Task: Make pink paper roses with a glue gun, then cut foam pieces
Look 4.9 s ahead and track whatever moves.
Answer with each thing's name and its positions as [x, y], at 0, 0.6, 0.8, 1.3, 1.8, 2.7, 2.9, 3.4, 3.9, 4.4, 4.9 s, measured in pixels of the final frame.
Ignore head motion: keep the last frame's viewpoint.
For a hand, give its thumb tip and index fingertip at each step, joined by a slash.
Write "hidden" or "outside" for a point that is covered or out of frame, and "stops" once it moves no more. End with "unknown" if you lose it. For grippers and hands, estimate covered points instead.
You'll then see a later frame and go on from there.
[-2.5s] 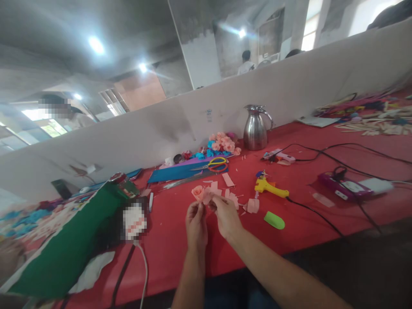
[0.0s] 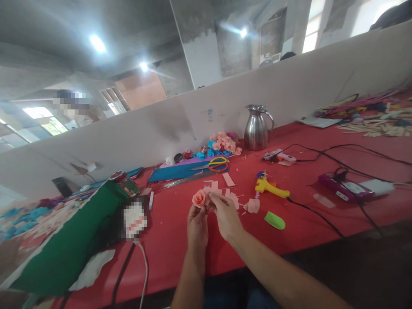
pink paper rose: [200, 198] [202, 198] [202, 197] [196, 195] [190, 198] [195, 198] [197, 198] [200, 199] [201, 202] [206, 193] [214, 189]
left hand: [206, 206]/[203, 200] [205, 206]/[203, 204] [205, 207]/[202, 205] [201, 205]/[199, 204] [199, 205]/[197, 208] [202, 205]/[199, 201] [202, 206]/[200, 203] [204, 207]/[202, 206] [206, 208]/[204, 203] [205, 206]/[204, 204] [217, 206]/[218, 203]
right hand: [209, 194]/[209, 203] [214, 198]/[208, 194] [211, 195]/[208, 193] [210, 195]/[209, 200] [213, 192]/[213, 194] [205, 195]/[202, 200] [208, 199]/[202, 199] [205, 204]/[202, 197] [204, 208]/[201, 199] [211, 209]/[208, 198] [216, 204]/[216, 201]

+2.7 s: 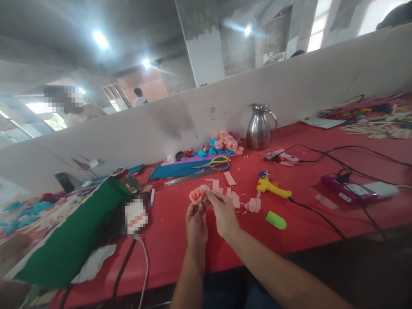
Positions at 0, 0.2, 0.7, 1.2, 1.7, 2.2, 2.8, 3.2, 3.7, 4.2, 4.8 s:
pink paper rose: [196, 196] [198, 195] [202, 196] [202, 200] [207, 191] [216, 187] [216, 189] [215, 190] [216, 189] [212, 190] [213, 193]
left hand: [203, 203]/[200, 199] [204, 204]/[201, 201] [205, 205]/[203, 204] [207, 206]/[205, 200] [207, 204]/[205, 201] [218, 204]/[219, 202] [212, 200]/[212, 195] [210, 202]/[213, 198] [210, 204]/[212, 199] [215, 204]/[209, 197] [213, 204]/[209, 198]
right hand: [207, 193]/[204, 198] [210, 197]/[204, 197] [206, 201]/[204, 195] [206, 206]/[203, 197] [212, 207]/[209, 196] [217, 202]/[218, 199] [217, 203]/[221, 205] [217, 202]/[220, 205] [218, 202]/[220, 206] [215, 203]/[216, 206] [218, 203]/[214, 203]

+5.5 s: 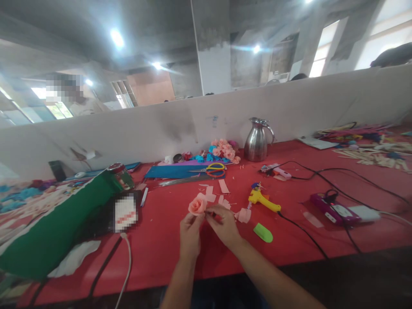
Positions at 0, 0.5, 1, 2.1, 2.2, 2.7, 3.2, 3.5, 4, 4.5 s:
pink paper rose: [198, 205] [201, 206] [206, 207] [203, 203] [201, 202] [205, 202] [199, 200] [193, 198] [191, 198] [199, 200]
left hand: [204, 212]/[203, 205] [205, 214]/[207, 207] [207, 217]/[209, 207] [202, 213]/[205, 218] [201, 212]/[204, 216] [203, 212]/[204, 213] [201, 211]/[201, 216] [198, 210]/[196, 211] [196, 210]/[196, 212] [200, 210]/[201, 212]
right hand: [206, 214]/[202, 214] [204, 215]/[203, 210] [203, 217]/[205, 211] [209, 211]/[211, 211] [212, 208]/[212, 210] [214, 206]/[213, 209] [212, 205]/[213, 208] [212, 205]/[214, 207] [215, 203]/[219, 208] [214, 204]/[219, 209]

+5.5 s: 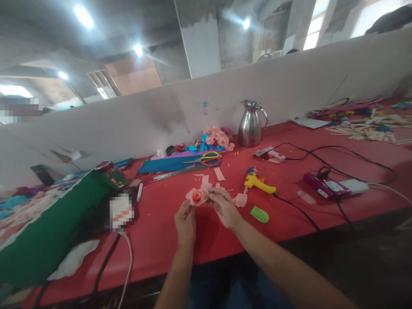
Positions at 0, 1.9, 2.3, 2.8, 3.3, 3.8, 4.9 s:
pink paper rose: [197, 197] [183, 192] [184, 192] [186, 192] [186, 192] [185, 192] [180, 191]
yellow glue gun: [257, 183] hidden [244, 173] [207, 201] [206, 201] [207, 201] [247, 178]
left hand: [197, 204]/[197, 199] [187, 202]/[191, 204] [187, 201]/[192, 205] [189, 202]/[194, 205] [189, 202]/[193, 206] [188, 202]/[192, 204] [186, 202]/[188, 204]

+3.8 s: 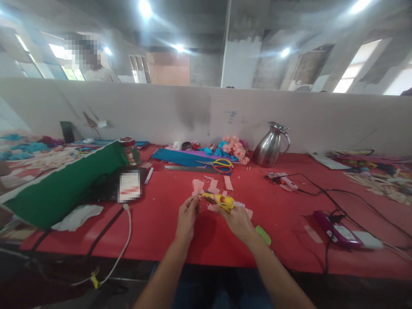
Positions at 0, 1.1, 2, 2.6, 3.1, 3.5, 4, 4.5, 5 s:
yellow glue gun: [223, 202] [260, 193] [268, 196] stops
right hand: [216, 206]/[213, 202] [259, 197]/[259, 188] unknown

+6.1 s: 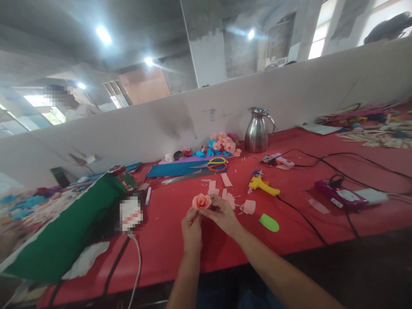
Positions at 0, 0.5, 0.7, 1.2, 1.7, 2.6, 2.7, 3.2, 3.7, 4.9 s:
pink paper rose: [202, 202] [199, 198] [202, 196] [201, 199] [192, 201] [201, 195] stops
yellow glue gun: [263, 185] [263, 185] [263, 185] [263, 185] [258, 184] [231, 204] stops
right hand: [201, 211]/[200, 208] [203, 212]/[202, 205] [206, 210]/[205, 206] [206, 210]/[205, 205] [262, 189]/[261, 182] [229, 212]/[228, 216] [227, 211]/[230, 219] [226, 213]/[232, 221] [227, 213]/[237, 222] [228, 214]/[229, 217]

